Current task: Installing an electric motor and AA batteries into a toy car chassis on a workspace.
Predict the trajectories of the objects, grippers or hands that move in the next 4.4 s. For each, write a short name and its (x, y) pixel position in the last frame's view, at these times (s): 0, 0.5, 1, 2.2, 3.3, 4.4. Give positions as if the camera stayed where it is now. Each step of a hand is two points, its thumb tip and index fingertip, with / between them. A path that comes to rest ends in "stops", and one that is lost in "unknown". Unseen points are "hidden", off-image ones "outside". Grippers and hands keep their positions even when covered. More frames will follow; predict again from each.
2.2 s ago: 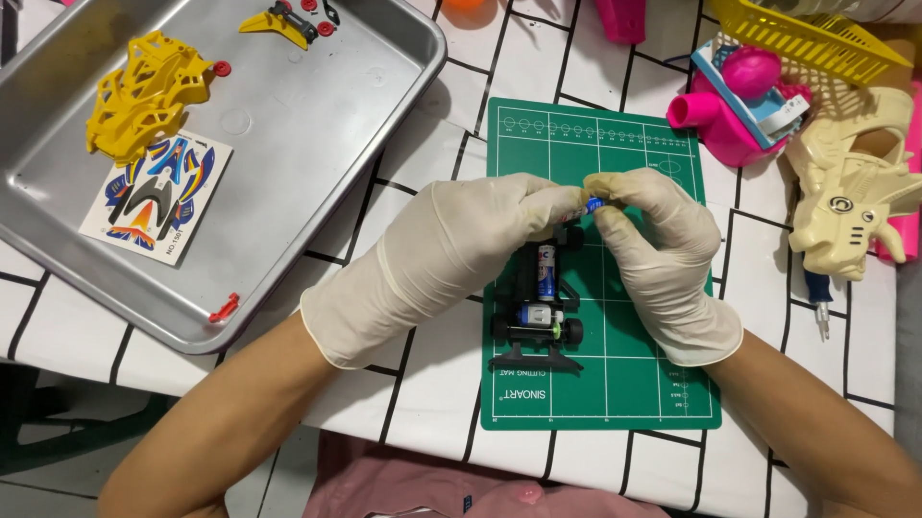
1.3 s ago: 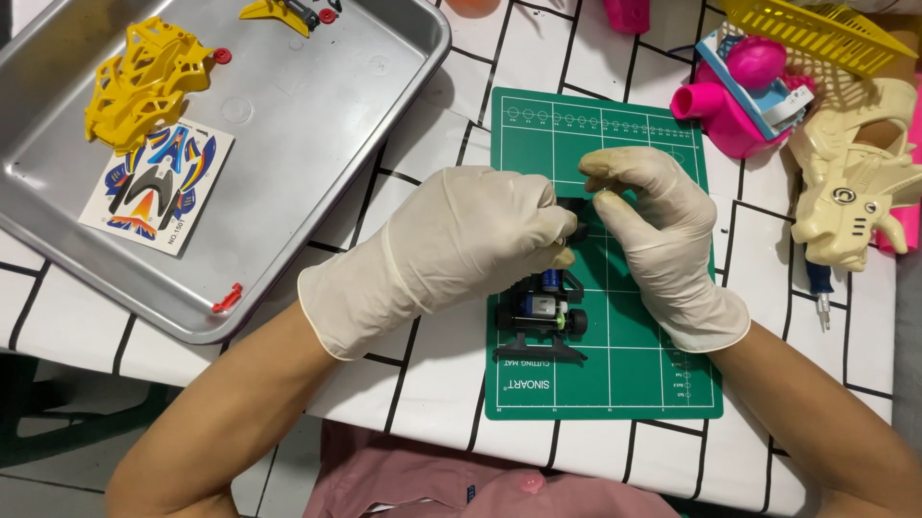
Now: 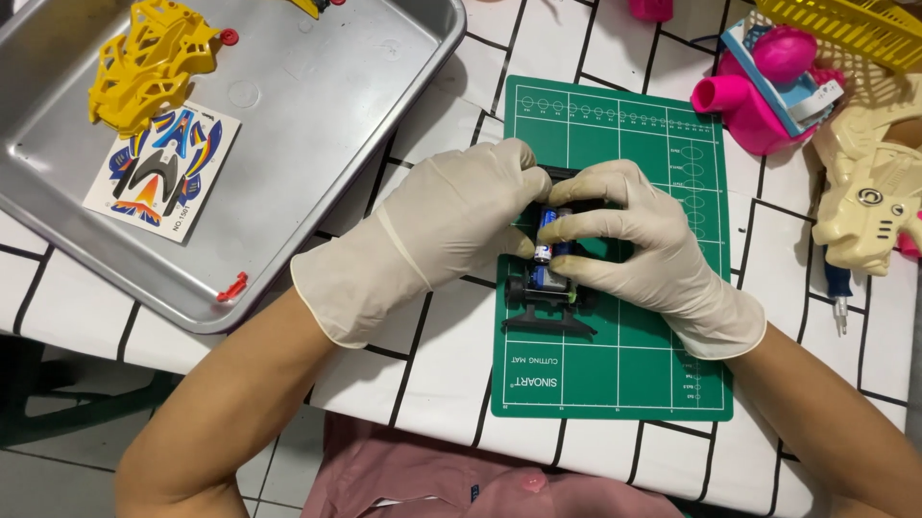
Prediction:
black toy car chassis: (549, 263) (549, 263) (549, 263) (549, 263) (554, 247) (622, 265)
blue and white AA battery: (546, 236) (545, 238) (548, 234) (543, 231) (546, 224) (577, 238)
left hand: (526, 243)/(513, 207) (527, 267)/(515, 212) (518, 267)/(524, 213) (506, 298)/(517, 275) (551, 267)/(544, 127) (584, 291)/(578, 166)
right hand: (544, 256)/(550, 234) (542, 249)/(543, 235) (555, 236)/(551, 227) (544, 253)/(544, 243) (581, 251)/(546, 245) (599, 242)/(573, 261)

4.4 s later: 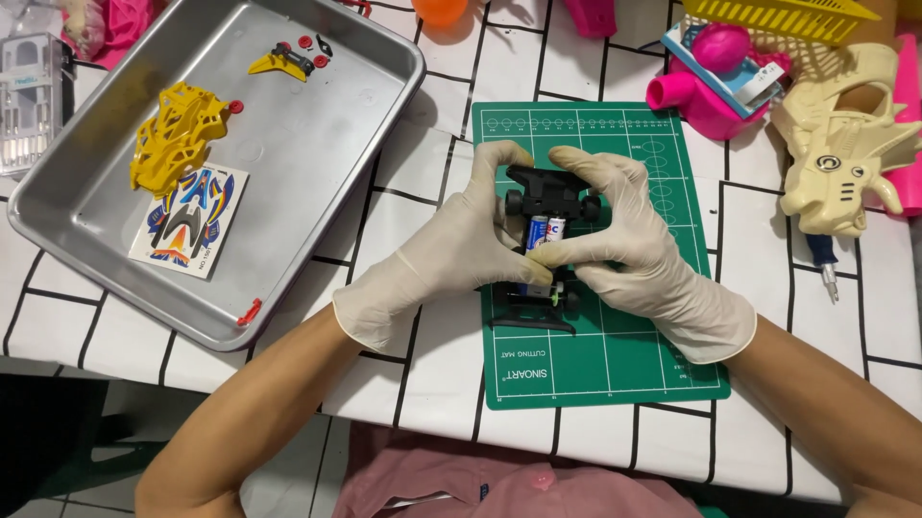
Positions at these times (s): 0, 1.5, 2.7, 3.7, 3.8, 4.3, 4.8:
black toy car chassis: (542, 245) (558, 232) (558, 234) (566, 236) (566, 234) (527, 181) (527, 189)
blue and white AA battery: (536, 236) (548, 229) (548, 230) (557, 231) (557, 229) (516, 173) (517, 175)
left hand: (548, 282)/(527, 173) (596, 261)/(570, 246) (587, 261)/(563, 244) (602, 268)/(568, 255) (603, 268)/(569, 255) (561, 195)/(537, 173) (550, 192)/(534, 174)
right hand: (559, 237)/(534, 256) (577, 198)/(585, 179) (579, 198)/(584, 183) (597, 201)/(580, 172) (597, 199)/(580, 172) (600, 187)/(573, 152) (570, 205)/(568, 180)

